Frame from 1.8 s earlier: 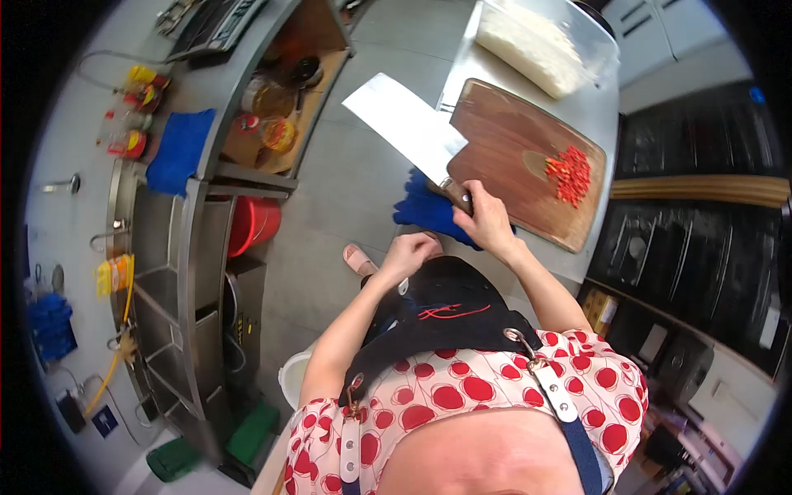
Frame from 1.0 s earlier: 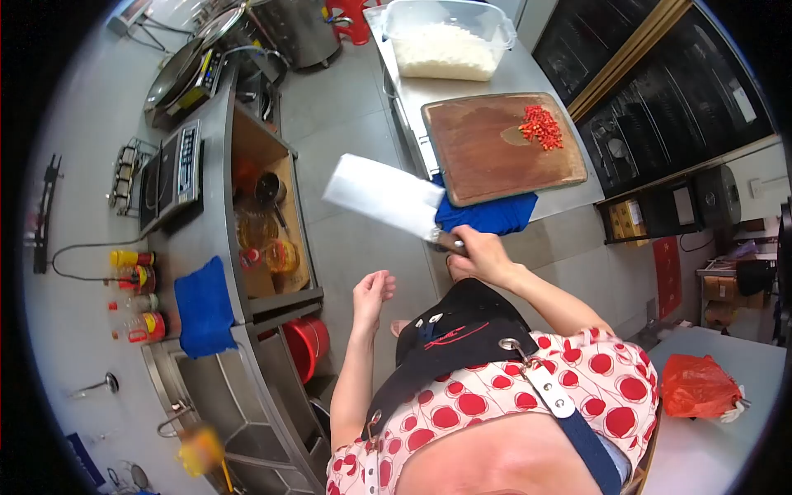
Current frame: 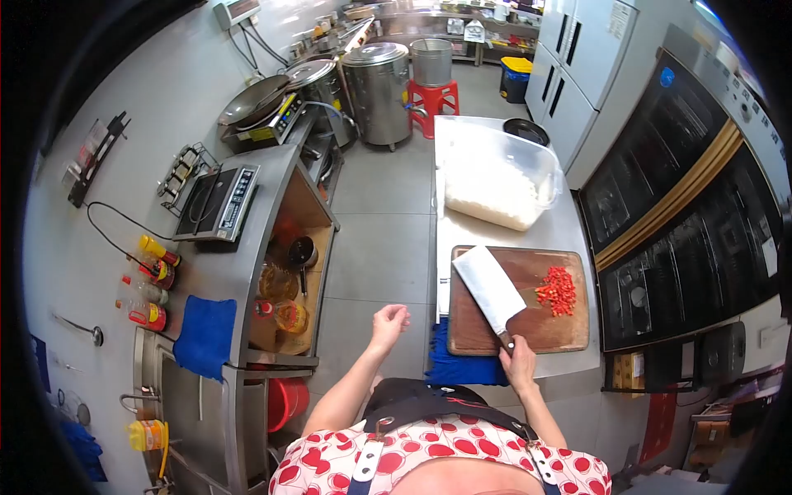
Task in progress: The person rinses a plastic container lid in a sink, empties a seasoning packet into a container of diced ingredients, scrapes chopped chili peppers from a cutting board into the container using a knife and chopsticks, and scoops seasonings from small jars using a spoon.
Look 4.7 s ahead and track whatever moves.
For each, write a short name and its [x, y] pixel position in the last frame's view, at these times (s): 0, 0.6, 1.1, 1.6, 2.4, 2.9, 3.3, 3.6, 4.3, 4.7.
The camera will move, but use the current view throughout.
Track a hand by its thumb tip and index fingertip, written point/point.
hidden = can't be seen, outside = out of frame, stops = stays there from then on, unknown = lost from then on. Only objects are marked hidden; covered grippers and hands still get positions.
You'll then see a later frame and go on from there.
left hand: [405, 308]/[407, 308] [80, 409]/[73, 396] unknown

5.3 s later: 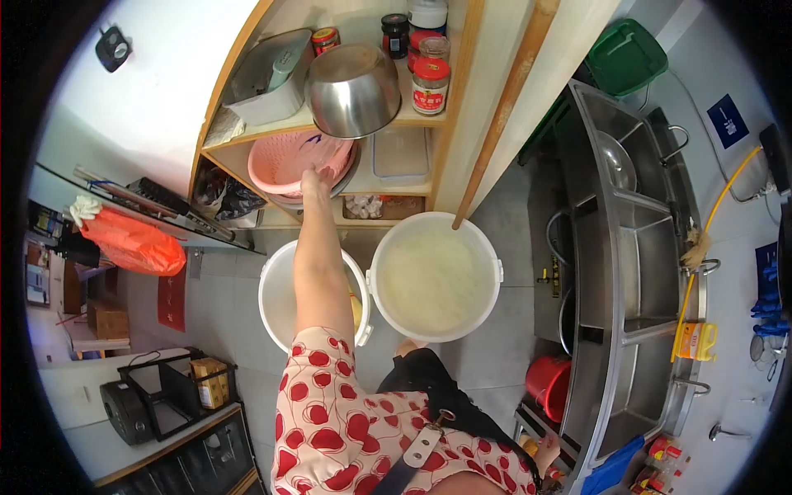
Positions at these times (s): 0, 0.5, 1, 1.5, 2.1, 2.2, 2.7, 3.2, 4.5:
clear plastic lid with blue handle: [304, 156] [310, 154] [514, 349] outside outside outside outside outside outside
left hand: [310, 163]/[314, 166] [269, 166]/[268, 161] [397, 324]/[412, 309] outside outside outside outside outside outside
right hand: [547, 437]/[547, 436] [521, 439]/[517, 440] [526, 470]/[525, 468] outside outside outside outside outside outside

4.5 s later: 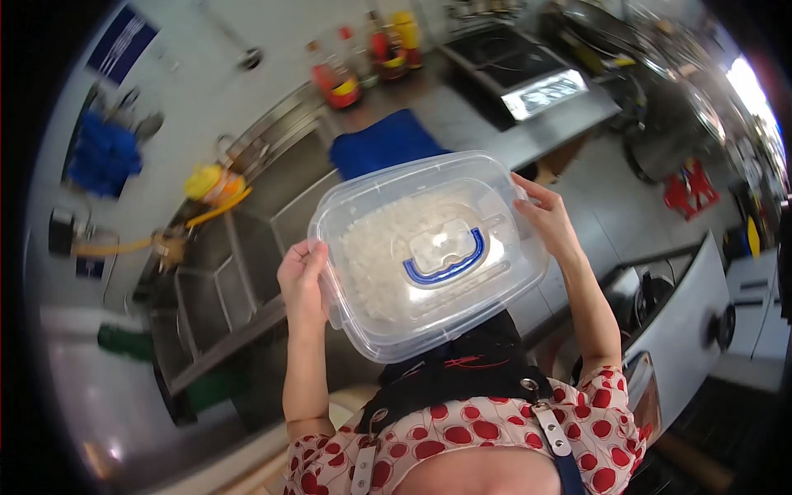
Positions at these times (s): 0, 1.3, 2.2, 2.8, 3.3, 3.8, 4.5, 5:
clear plastic lid with blue handle: [429, 251] [250, 287] [235, 263] [252, 253] [255, 245] [260, 233] [256, 227] [258, 235]
clear plastic container of diced white ingredients: [424, 261] [268, 308] [249, 280] [263, 273] [264, 271] [269, 258] [264, 257] [265, 265]
left hand: [312, 240]/[315, 239] [177, 301]/[187, 309] [169, 282]/[182, 287] [173, 270]/[189, 277] [180, 241]/[197, 251] [187, 241]/[197, 242] [182, 231]/[193, 234] [185, 220]/[196, 228]
right hand: [509, 204]/[503, 177] [299, 229]/[297, 221] [281, 226]/[282, 209] [294, 214]/[294, 200] [308, 207]/[309, 202] [318, 199]/[321, 191] [314, 191]/[314, 188] [318, 204]/[317, 203]

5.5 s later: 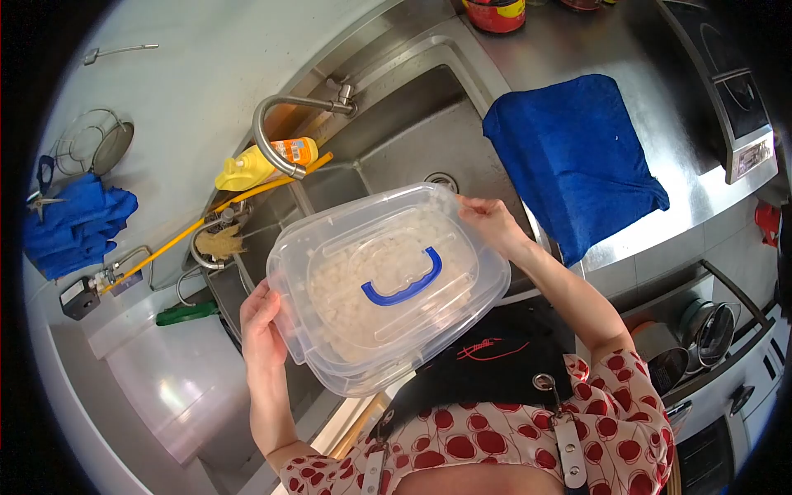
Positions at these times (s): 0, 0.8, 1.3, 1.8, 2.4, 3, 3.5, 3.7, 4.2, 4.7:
left hand: [274, 292]/[285, 273] [275, 282]/[285, 265] [271, 278]/[282, 260] [275, 276]/[284, 259] [276, 275]/[286, 262] [275, 271]/[287, 263] [274, 272]/[285, 264] [273, 272]/[284, 263] [277, 263]/[289, 256] [280, 251]/[292, 246]

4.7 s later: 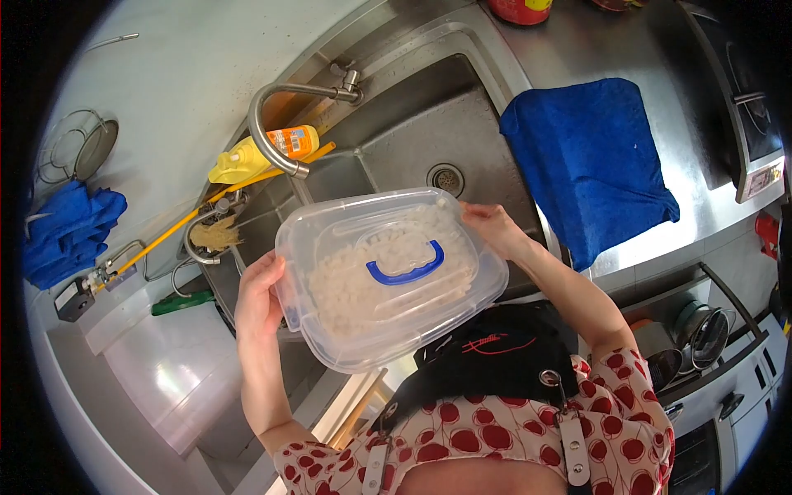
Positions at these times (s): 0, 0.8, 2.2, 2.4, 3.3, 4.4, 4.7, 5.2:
clear plastic lid with blue handle: [391, 272] [387, 279] [387, 283] [386, 285] [380, 284] [384, 290] stops
clear plastic container of diced white ingredients: [390, 283] [386, 291] [385, 295] [384, 296] [378, 294] [381, 299] stops
right hand: [462, 217]/[456, 211] [461, 223]/[453, 215] [461, 227]/[454, 225] [459, 232]/[452, 226] [459, 232]/[452, 229] [456, 239]/[449, 234] stops

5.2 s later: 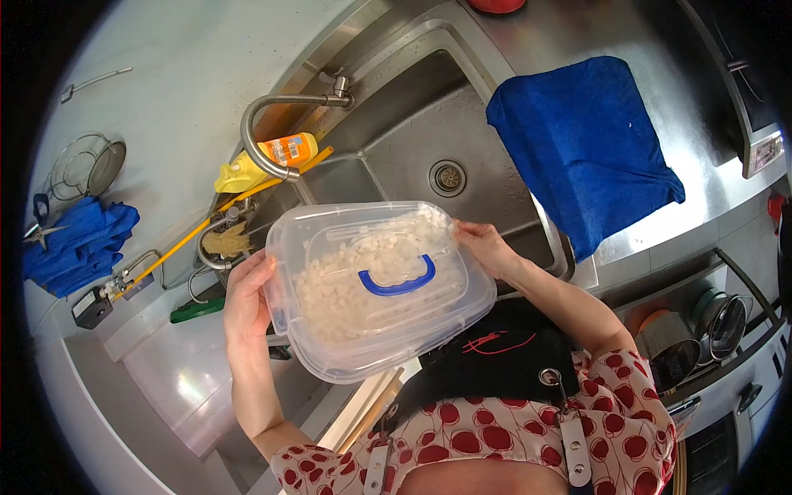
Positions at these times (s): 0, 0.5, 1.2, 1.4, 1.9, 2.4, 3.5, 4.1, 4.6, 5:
clear plastic lid with blue handle: [382, 282] [382, 285] [384, 283] [384, 282] [384, 281] [384, 280] [386, 277] [389, 274] [383, 294] [389, 304]
clear plastic container of diced white ingredients: [380, 292] [379, 294] [381, 293] [381, 292] [381, 291] [381, 290] [384, 285] [383, 287] [377, 306] [382, 317]
left hand: [270, 261]/[281, 248] [270, 260]/[281, 246] [272, 258]/[283, 246] [272, 260]/[284, 245] [273, 256]/[284, 242] [273, 253]/[284, 240] [278, 244]/[290, 235] [276, 262]/[289, 250] [275, 283]/[287, 270] [283, 299]/[292, 283]
right hand: [455, 233]/[448, 229] [455, 235]/[448, 229] [457, 234]/[448, 230] [457, 233]/[449, 229] [457, 232]/[450, 228] [457, 233]/[449, 228] [457, 234]/[449, 234] [458, 226]/[455, 225] [454, 245]/[450, 239] [455, 253]/[449, 253]

